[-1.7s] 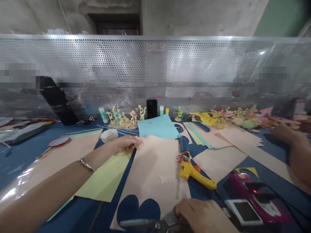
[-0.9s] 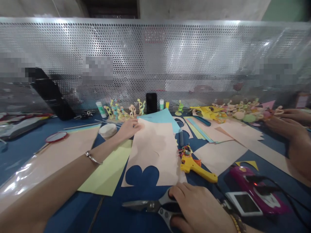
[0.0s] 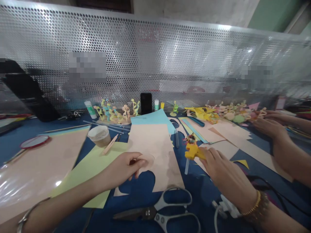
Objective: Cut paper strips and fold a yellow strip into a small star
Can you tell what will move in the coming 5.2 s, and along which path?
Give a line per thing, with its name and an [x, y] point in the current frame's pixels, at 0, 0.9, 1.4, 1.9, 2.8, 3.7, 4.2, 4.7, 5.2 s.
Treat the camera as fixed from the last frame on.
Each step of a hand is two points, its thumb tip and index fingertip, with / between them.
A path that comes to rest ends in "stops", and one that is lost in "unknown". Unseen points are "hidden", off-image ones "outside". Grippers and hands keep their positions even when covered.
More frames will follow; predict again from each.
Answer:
light blue paper sheet: [155, 119] [155, 119] [155, 114] [155, 113] [170, 100] [160, 123] [154, 139] [155, 134] [169, 119]
pink paper heart cutout: [147, 161] [167, 165] [171, 166] [171, 166] [171, 166] [167, 155] [166, 153] [165, 151] [164, 149]
left hand: [146, 161]/[142, 170] [165, 162]/[167, 153] [146, 167]/[150, 151] [147, 168]/[151, 152] [136, 131]/[136, 126] [170, 150]/[169, 137] [142, 144]/[140, 137] [140, 134]/[140, 135] [156, 116]/[155, 116]
right hand: [201, 161]/[199, 152] [176, 136]/[176, 134] unknown

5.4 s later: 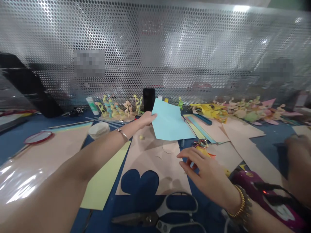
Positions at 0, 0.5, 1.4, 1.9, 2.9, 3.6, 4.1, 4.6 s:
light blue paper sheet: [172, 119] [168, 128] [168, 128] [168, 128] [165, 128] [168, 154] [160, 162] [160, 162]
right hand: [183, 162]/[178, 159] [184, 164]/[177, 163] [180, 172]/[179, 175] [180, 173]/[179, 177] [178, 139]/[177, 140] [171, 186]/[167, 182] [165, 215]/[166, 220] unknown

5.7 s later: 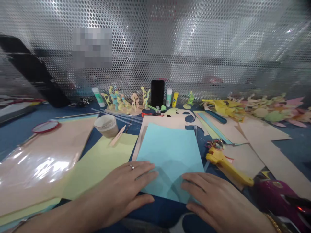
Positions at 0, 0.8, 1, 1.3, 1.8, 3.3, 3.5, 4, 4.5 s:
light blue paper sheet: [171, 159] [164, 155] [165, 155] [166, 155] [169, 162] [166, 157] [166, 156] [163, 156] [163, 155]
left hand: [150, 198]/[159, 176] [143, 180]/[147, 178] [140, 167]/[146, 153] [149, 205]/[166, 209] [146, 203]/[167, 192] [144, 190]/[159, 180] [145, 185]/[156, 176] [137, 176]/[151, 166] [147, 204]/[164, 188]
right hand: [189, 201]/[181, 191] [190, 182]/[186, 182] [191, 173]/[190, 173] [190, 176]/[191, 180] [194, 176]/[188, 165] unknown

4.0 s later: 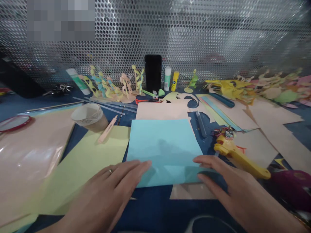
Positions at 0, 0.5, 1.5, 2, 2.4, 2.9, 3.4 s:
left hand: [133, 180]/[150, 165] [148, 212]/[168, 191] [141, 200]/[163, 182] [140, 200]/[163, 181] [141, 199]/[162, 182] [142, 200]/[165, 181] [143, 199]/[168, 181]
right hand: [202, 175]/[194, 161] [201, 170]/[191, 159] [187, 200]/[175, 179] [189, 199]/[175, 179] [189, 199]/[173, 178] stops

